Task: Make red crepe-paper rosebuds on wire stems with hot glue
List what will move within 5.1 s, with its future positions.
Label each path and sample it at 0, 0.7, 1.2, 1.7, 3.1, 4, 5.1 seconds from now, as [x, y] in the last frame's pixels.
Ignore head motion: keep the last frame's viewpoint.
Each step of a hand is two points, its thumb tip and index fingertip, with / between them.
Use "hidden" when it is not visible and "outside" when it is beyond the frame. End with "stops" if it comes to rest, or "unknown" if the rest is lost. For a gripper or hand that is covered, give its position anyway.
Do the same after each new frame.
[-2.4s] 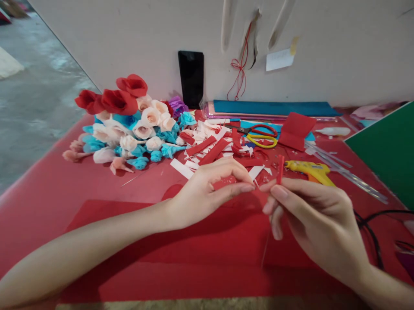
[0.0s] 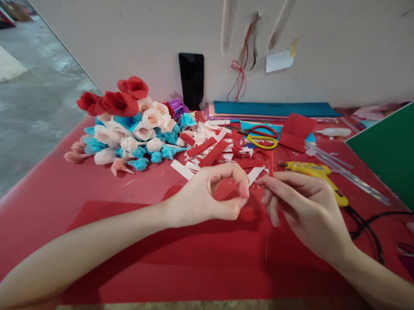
wire stem with rolled red paper tip: [271, 169] [282, 173] [270, 165] [270, 172] [311, 208] [286, 178] [280, 170]
left hand: [241, 203]/[242, 199] [256, 204]/[251, 197] [237, 172]/[225, 183] [247, 182]/[248, 189] [254, 214]/[238, 235] [247, 200]/[238, 217] [251, 200]/[258, 197]
right hand: [265, 181]/[262, 190] [272, 184]/[266, 191] [264, 173]/[254, 179] [258, 183]/[252, 185] [260, 214]/[266, 216] [259, 193]/[259, 199] [257, 194]/[255, 201]

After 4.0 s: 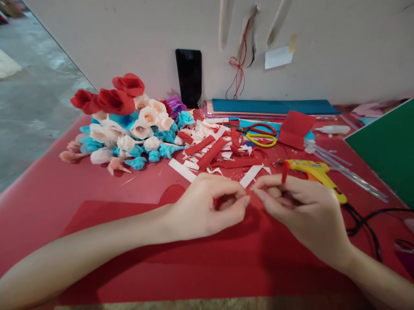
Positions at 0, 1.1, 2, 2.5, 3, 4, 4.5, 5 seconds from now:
wire stem with rolled red paper tip: [285, 176] [278, 168] [268, 168] [259, 169] [264, 165] [232, 203] [246, 244] [249, 250]
left hand: [245, 199]/[236, 216] [249, 199]/[256, 195] [230, 170]/[217, 178] [242, 184]/[244, 184] [237, 182]/[239, 182] [215, 190]/[217, 196] [239, 207]/[246, 199] [241, 209]/[244, 207]
right hand: [257, 191]/[257, 197] [255, 192]/[253, 199] [256, 180]/[257, 194] [249, 179]/[252, 188] [254, 176]/[258, 185] [244, 206]/[249, 220] [256, 235]/[259, 247] [259, 240]/[262, 251]

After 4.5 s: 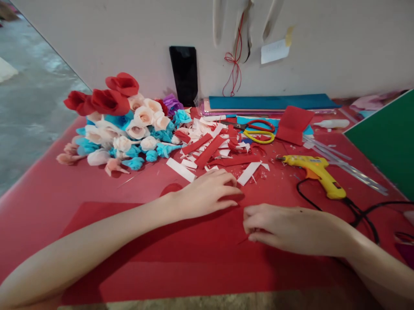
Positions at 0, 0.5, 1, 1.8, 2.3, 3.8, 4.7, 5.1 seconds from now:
wire stem with rolled red paper tip: [245, 240] [248, 246] [247, 247] [248, 249] [249, 248] [265, 184] [256, 191] [259, 187]
red crepe-paper petal: hidden hidden hidden [239, 195] [241, 196] [246, 180] [256, 188] [252, 184]
left hand: [237, 204]/[244, 196] [239, 206]/[242, 204] [239, 202]/[239, 204] [239, 204]/[242, 203] [240, 206]/[242, 208] [243, 179]/[243, 176] [244, 186]/[251, 181] [250, 194]/[256, 179]
right hand: [254, 232]/[257, 243] [257, 236]/[260, 247] [257, 237]/[258, 244] [259, 240]/[256, 245] [258, 238]/[254, 242] [262, 196]/[253, 201] [258, 200]/[257, 224] [259, 197]/[258, 215]

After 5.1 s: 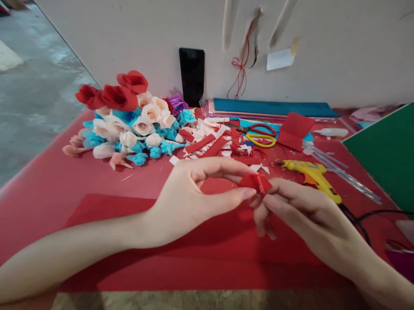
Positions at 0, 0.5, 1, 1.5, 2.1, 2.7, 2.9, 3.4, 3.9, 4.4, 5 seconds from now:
wire stem with rolled red paper tip: [261, 187] [256, 191] [253, 199] [251, 204] [252, 207] [252, 207] [252, 207] [253, 207] [254, 207] [256, 195] [259, 206]
red crepe-paper petal: [255, 183] [248, 191] [250, 192] [244, 200] [243, 203] [242, 203] [242, 203] [244, 203] [246, 203] [251, 192] [249, 197]
left hand: [253, 192]/[259, 179] [252, 195]/[257, 187] [250, 205]/[260, 186] [246, 207]/[251, 206] [243, 208]/[249, 210] [246, 209]/[247, 209] [243, 205]/[247, 209] [244, 204]/[247, 208] [243, 205]/[249, 205] [248, 202]/[258, 190] [249, 202]/[247, 204]
right hand: [260, 195]/[259, 213] [260, 208]/[265, 229] [262, 211]/[266, 226] [260, 216]/[254, 226] [260, 217]/[254, 227] [261, 218]/[253, 226] [260, 217]/[252, 223] [261, 216]/[251, 221] [261, 218]/[259, 229] [265, 209]/[272, 233] [259, 215]/[258, 230]

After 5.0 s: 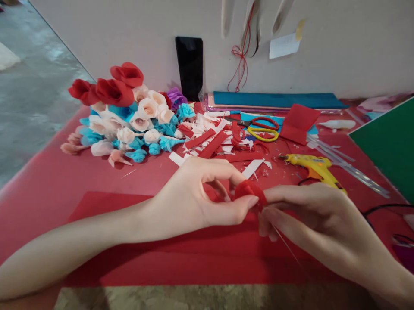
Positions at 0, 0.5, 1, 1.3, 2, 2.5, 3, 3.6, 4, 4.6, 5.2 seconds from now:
wire stem with rolled red paper tip: [261, 202] [258, 190] [259, 191] [259, 189] [258, 190] [259, 192] [264, 186] [260, 187] [259, 189] [254, 192] [261, 184]
red crepe-paper petal: [250, 193] [254, 186] [254, 183] [254, 184] [254, 185] [254, 186] [261, 180] [263, 178] [263, 179] [259, 183] [265, 177]
left hand: [251, 198]/[249, 201] [253, 195]/[251, 198] [257, 192]/[253, 196] [257, 196]/[248, 197] [258, 194]/[246, 198] [255, 194]/[247, 199] [250, 188]/[258, 157] [248, 188]/[254, 189] [249, 190]/[255, 193] [243, 193]/[238, 201] [242, 190]/[245, 193]
right hand: [261, 212]/[261, 228] [257, 205]/[256, 222] [254, 204]/[253, 220] [257, 201]/[257, 221] [255, 200]/[251, 221] [256, 205]/[255, 227] [261, 199]/[262, 216] [252, 208]/[259, 211] [253, 203]/[261, 212] [257, 205]/[266, 213] [261, 197]/[264, 206]

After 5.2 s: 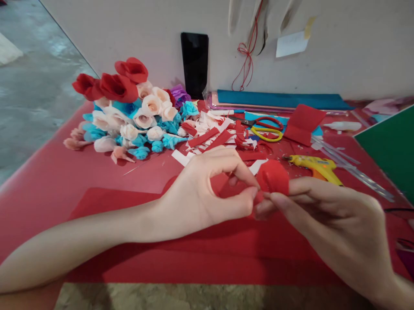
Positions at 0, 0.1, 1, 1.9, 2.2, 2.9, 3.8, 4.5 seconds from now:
wire stem with rolled red paper tip: [268, 184] [265, 186] [266, 187] [260, 191] [276, 179] [271, 185] [264, 191] [274, 184]
red crepe-paper petal: [273, 177] [272, 178] [271, 182] [266, 184] [279, 172] [274, 179] [271, 183] [280, 177]
left hand: [249, 190]/[252, 193] [253, 189]/[255, 193] [259, 193]/[257, 195] [253, 198]/[247, 200] [249, 194]/[249, 197] [258, 192]/[261, 192] [252, 199]/[251, 203] [255, 190]/[258, 193]
right hand: [269, 198]/[272, 207] [265, 201]/[268, 211] [264, 200]/[264, 217] [261, 201]/[270, 212] [272, 193]/[272, 203] [265, 200]/[270, 210] [267, 205]/[272, 210] [270, 198]/[276, 212]

